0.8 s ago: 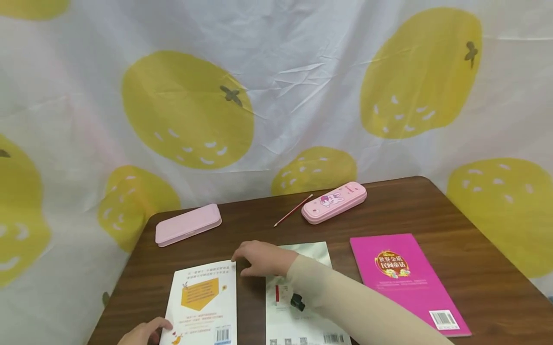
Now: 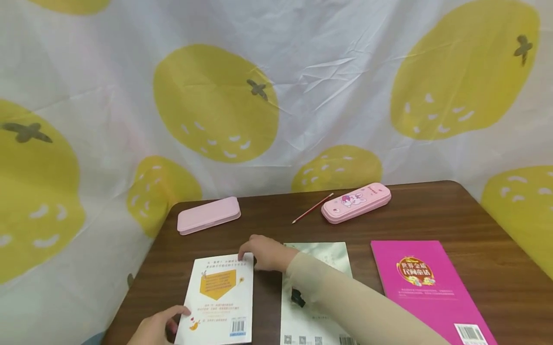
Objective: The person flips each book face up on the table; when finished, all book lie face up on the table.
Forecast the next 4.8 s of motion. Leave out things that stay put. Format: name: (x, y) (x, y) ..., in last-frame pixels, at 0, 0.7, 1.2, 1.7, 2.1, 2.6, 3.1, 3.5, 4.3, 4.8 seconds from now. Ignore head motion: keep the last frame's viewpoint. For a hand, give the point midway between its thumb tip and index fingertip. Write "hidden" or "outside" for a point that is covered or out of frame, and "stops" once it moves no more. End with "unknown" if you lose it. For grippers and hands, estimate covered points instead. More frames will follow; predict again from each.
white book with orange bear cover: (218, 297) (212, 294) (211, 273) (207, 260) (213, 257) (217, 269) (224, 280) stops
left hand: (199, 323) (193, 323) (184, 306) (181, 289) (178, 284) (183, 288) (194, 296) (197, 299) (196, 266) (208, 259)
right hand: (253, 258) (249, 250) (253, 235) (255, 221) (256, 218) (257, 233) (260, 246) (261, 250) (259, 277) (262, 299)

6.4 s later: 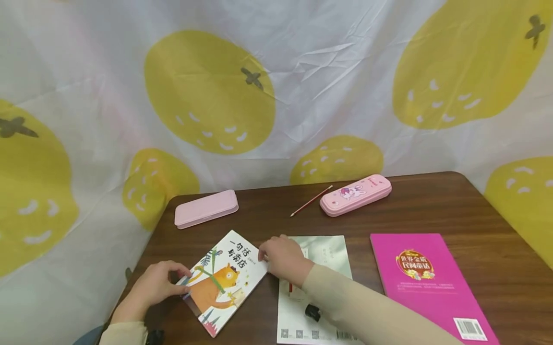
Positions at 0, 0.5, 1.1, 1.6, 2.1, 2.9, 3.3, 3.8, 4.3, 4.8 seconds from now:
left hand: (199, 277) (195, 286) (191, 296) (206, 282) (253, 275) (283, 310) (287, 313) (287, 316) (285, 324) (281, 318)
right hand: (270, 255) (268, 244) (255, 243) (266, 241) (314, 241) (344, 246) (344, 246) (343, 246) (342, 242) (339, 234)

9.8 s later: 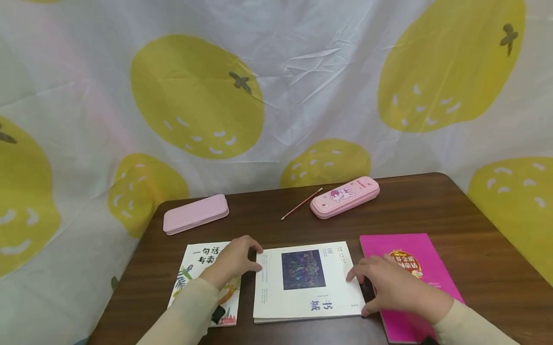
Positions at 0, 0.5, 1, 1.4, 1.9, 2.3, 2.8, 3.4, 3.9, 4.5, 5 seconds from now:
left hand: (266, 256) (264, 264) (262, 277) (260, 285) (261, 296) (263, 308) (268, 314) (271, 317) (284, 303) (337, 295) (379, 304)
right hand: (352, 292) (353, 283) (353, 270) (351, 261) (345, 250) (341, 245) (335, 239) (330, 235) (350, 233) (398, 229) (412, 233)

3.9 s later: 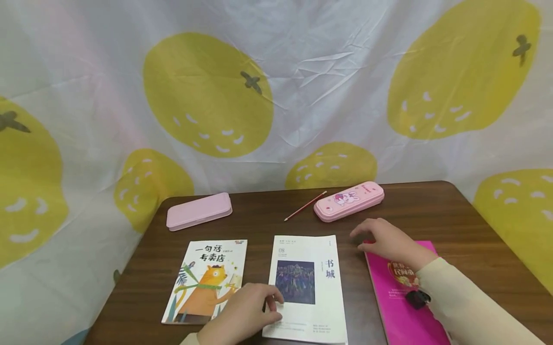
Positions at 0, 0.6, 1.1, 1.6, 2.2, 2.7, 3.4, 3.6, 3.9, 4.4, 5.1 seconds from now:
magenta book with gold emblem: (419, 291) (419, 291) (419, 291) (419, 291) (419, 290) (417, 282) (419, 268) (415, 264) (411, 254) (396, 242) (402, 233)
left hand: (285, 304) (339, 299) (381, 310) (392, 320) (394, 324) (384, 319) (375, 293) (369, 285) (360, 277) (352, 259) (355, 254)
right hand: (353, 237) (402, 235) (415, 240) (423, 244) (421, 243) (426, 237) (432, 225) (433, 225) (432, 219) (432, 210) (435, 210)

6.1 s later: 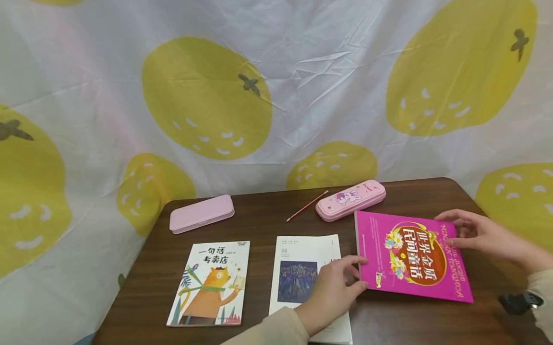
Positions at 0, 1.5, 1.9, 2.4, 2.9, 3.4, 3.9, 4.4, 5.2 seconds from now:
magenta book with gold emblem: (411, 256) (416, 274) (417, 274) (418, 275) (414, 274) (413, 276) (411, 277) (411, 278) hidden
left hand: (366, 266) (366, 268) (357, 249) (357, 248) (358, 258) (358, 269) (361, 280) (367, 292) unknown
right hand: (434, 228) (442, 257) (452, 272) (465, 289) (462, 278) (453, 264) (444, 252) (437, 246) unknown

